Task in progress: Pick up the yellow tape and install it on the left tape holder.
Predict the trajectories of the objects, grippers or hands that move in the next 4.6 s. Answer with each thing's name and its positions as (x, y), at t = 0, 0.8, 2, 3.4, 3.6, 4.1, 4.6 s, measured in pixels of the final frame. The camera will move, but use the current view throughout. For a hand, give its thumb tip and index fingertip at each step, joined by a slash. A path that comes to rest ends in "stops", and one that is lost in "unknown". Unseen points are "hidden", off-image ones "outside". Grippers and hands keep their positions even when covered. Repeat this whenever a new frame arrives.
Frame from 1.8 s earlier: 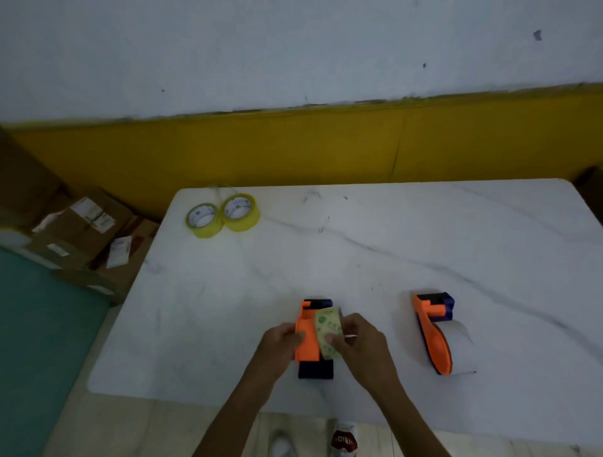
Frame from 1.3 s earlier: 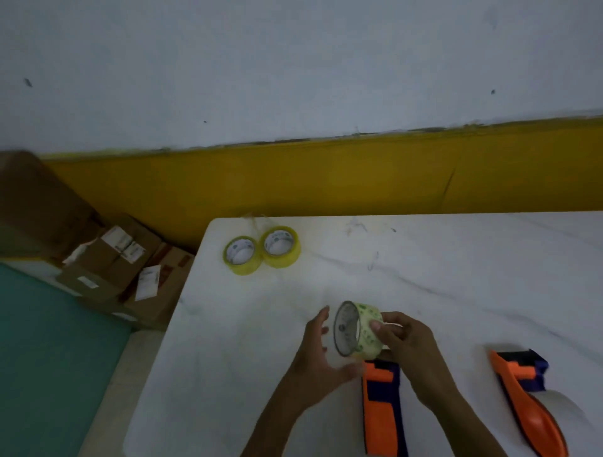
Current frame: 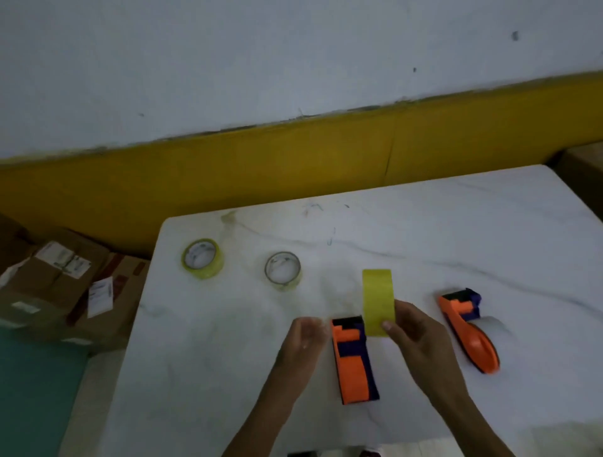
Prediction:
orange and blue tape dispenser: (353, 361) (358, 341) (362, 355) (356, 351) (330, 328) stops
yellow tape roll: (379, 302) (351, 363) (359, 388) (358, 380) (337, 352) (321, 346) (326, 344)
left hand: (332, 330)/(330, 331) (381, 359)/(368, 355) (379, 382)/(374, 383) (368, 366)/(370, 371) (350, 342)/(353, 351) (319, 322)/(303, 342) (514, 340)/(522, 358)
right hand: (382, 325)/(376, 307) (370, 378)/(356, 357) (361, 268)/(353, 260) (362, 354)/(372, 373) (364, 375)/(379, 388) (487, 312)/(478, 303) (524, 365)/(535, 365)

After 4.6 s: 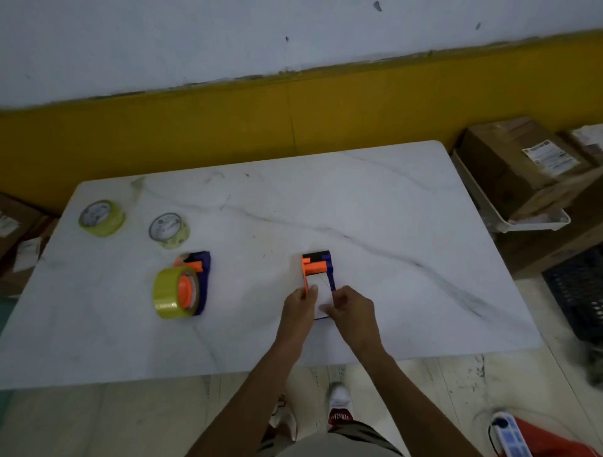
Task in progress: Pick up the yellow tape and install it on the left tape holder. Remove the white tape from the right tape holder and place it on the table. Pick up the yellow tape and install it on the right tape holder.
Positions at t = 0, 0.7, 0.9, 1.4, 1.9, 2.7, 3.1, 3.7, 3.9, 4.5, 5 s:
orange and blue tape dispenser: (318, 278) (329, 291) (329, 291) (329, 291) (329, 291) (317, 293) (320, 279) (319, 284) (317, 284) (318, 263) (307, 275)
white tape roll: (320, 294) (294, 241) (245, 231) (171, 190) stops
yellow tape roll: (102, 218) (102, 218) (102, 218) (102, 218) (122, 177) (331, 288) (322, 292) (312, 293) (312, 292) (304, 261) (305, 283)
left hand: (315, 286)/(321, 302) (271, 269)/(272, 262) (176, 241)/(182, 235) (114, 239)/(100, 222) (102, 168)/(112, 168) (311, 283)/(316, 293) (327, 288)/(314, 284) (329, 317)/(321, 294) (327, 313)/(322, 301) (326, 265)/(319, 263) (315, 279)/(312, 283)
right hand: (320, 307)/(331, 308) (290, 242)/(297, 241) (235, 228)/(244, 228) (164, 204)/(160, 202) (102, 173)/(105, 169) (331, 289)/(329, 282) (307, 285)/(319, 267) (313, 209)/(314, 205) (290, 240)/(289, 234) (318, 247)/(309, 253) (313, 292)/(305, 300)

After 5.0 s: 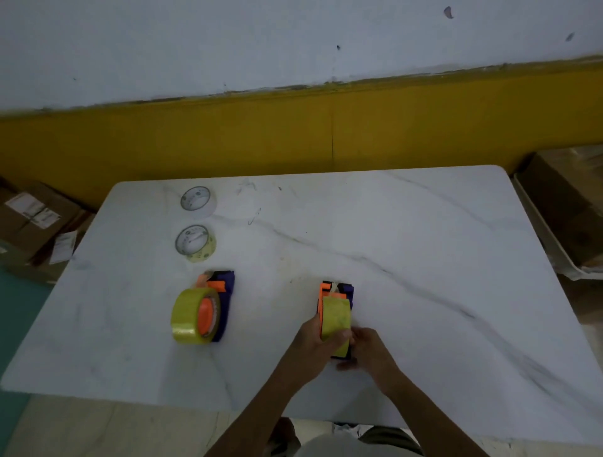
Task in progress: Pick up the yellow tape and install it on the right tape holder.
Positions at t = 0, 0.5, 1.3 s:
yellow tape roll: (195, 315) (200, 309) (219, 326)
left hand: (349, 330)/(345, 330) (218, 309)/(190, 292) (195, 227)/(189, 199)
right hand: (343, 335)/(333, 343) (341, 326)/(354, 367) (354, 313)/(363, 328)

